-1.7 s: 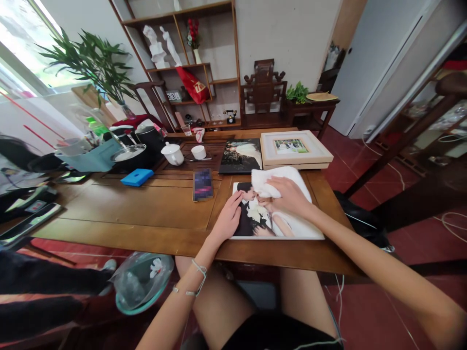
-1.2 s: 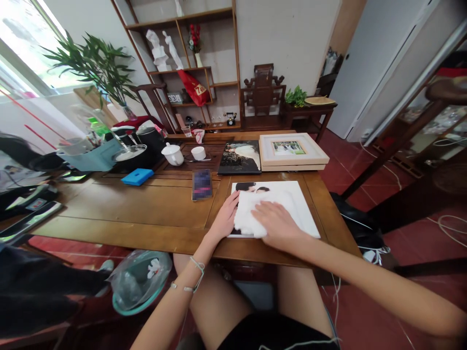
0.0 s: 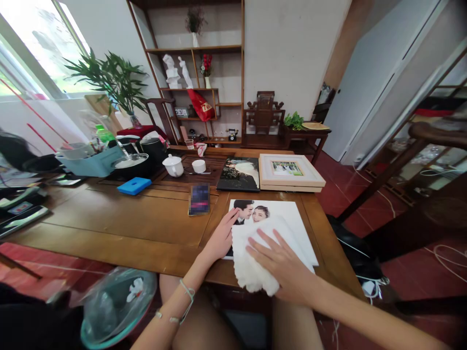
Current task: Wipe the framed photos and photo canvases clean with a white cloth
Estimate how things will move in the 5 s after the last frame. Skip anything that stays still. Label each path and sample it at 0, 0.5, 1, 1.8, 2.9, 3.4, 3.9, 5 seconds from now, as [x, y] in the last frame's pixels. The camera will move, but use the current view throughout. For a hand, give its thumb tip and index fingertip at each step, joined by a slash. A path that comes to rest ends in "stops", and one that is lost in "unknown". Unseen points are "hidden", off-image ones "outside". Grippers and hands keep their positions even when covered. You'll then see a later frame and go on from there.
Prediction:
white cloth: [267, 252] [293, 236] [287, 207] [295, 219] [279, 226] [286, 259] [283, 206] [259, 250]
right hand: [275, 278]/[247, 243] [293, 262]/[270, 232] [281, 223]/[272, 205] [296, 239]/[279, 216] [290, 244]/[267, 222] [294, 285]/[265, 247] [276, 223]/[267, 203] [254, 278]/[243, 243]

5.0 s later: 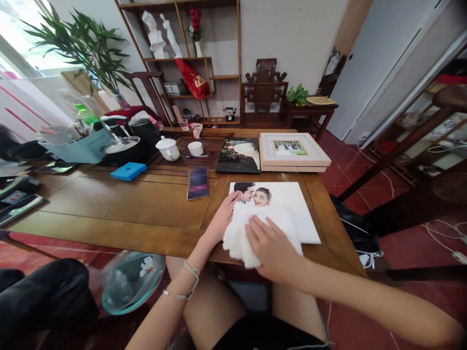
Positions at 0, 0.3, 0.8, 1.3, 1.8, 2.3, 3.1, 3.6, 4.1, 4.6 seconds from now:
white cloth: [260, 232] [269, 188] [274, 187] [265, 226] [268, 230] [284, 186] [298, 201] [286, 194] [298, 238] [289, 185]
right hand: [256, 258]/[244, 226] [260, 201]/[253, 190] [273, 200]/[262, 185] [275, 250]/[252, 225] [269, 253]/[250, 224] [277, 201]/[269, 184] [304, 224]/[282, 201] [287, 212]/[271, 194] [307, 262]/[277, 231] [288, 201]/[276, 186]

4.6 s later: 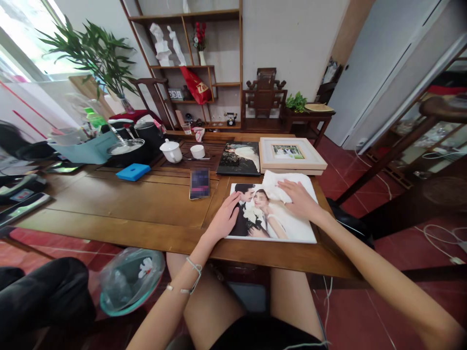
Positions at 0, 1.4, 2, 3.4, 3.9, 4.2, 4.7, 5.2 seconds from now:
white cloth: [287, 187] [275, 191] [283, 188] [269, 200] [270, 228] [279, 185] [273, 218] [298, 216]
right hand: [285, 202]/[275, 188] [267, 201]/[262, 195] [282, 198]/[272, 185] [264, 217]/[257, 201] [275, 250]/[257, 225] [274, 198]/[266, 184] [283, 239]/[262, 217] [300, 239]/[279, 214]

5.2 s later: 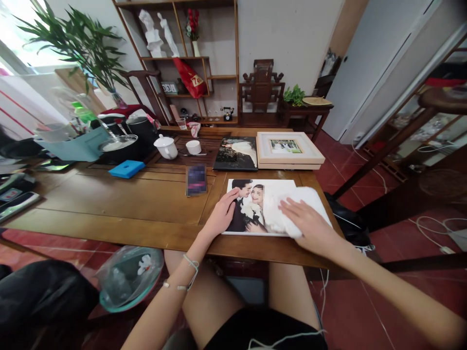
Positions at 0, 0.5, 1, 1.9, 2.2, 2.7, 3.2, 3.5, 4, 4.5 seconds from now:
white cloth: [295, 211] [278, 187] [284, 233] [264, 205] [254, 179] [275, 180] [261, 218] [270, 183] [255, 219] [265, 195]
right hand: [297, 233]/[276, 209] [276, 201]/[266, 185] [288, 255]/[268, 228] [262, 223]/[254, 210] [244, 190]/[243, 186] [270, 191]/[262, 181] [264, 237]/[249, 220] [259, 197]/[259, 188] [250, 239]/[245, 225] [262, 215]/[254, 201]

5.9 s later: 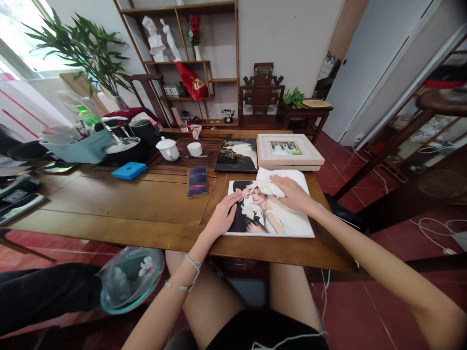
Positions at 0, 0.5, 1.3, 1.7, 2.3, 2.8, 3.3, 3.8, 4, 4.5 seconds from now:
white cloth: [281, 184] [272, 229] [271, 234] [280, 181] [274, 225] [288, 197] [284, 190] [282, 218] [277, 199] [282, 200]
right hand: [276, 198]/[266, 185] [280, 253]/[256, 230] [280, 259]/[256, 234] [278, 193]/[269, 181] [284, 249]/[260, 226] [289, 214]/[272, 197] [283, 209]/[269, 194] [288, 237]/[264, 218] [276, 215]/[263, 200] [276, 216]/[265, 200]

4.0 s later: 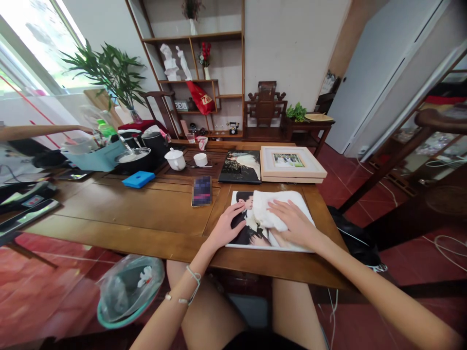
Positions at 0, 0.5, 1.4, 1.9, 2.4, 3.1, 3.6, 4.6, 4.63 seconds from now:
white cloth: [280, 211] [285, 212] [273, 239] [270, 208] [262, 217] [271, 193] [269, 245] [280, 202] [282, 198]
left hand: [245, 221]/[249, 207] [245, 221]/[250, 207] [240, 216]/[248, 209] [239, 214]/[247, 207] [241, 217]/[247, 207] stops
right hand: [279, 227]/[266, 212] [279, 229]/[268, 212] [273, 263]/[257, 235] [265, 227]/[259, 205] [260, 234]/[253, 216] [268, 204]/[261, 196] [275, 266]/[254, 242] [279, 218]/[269, 202] [281, 212]/[271, 198]

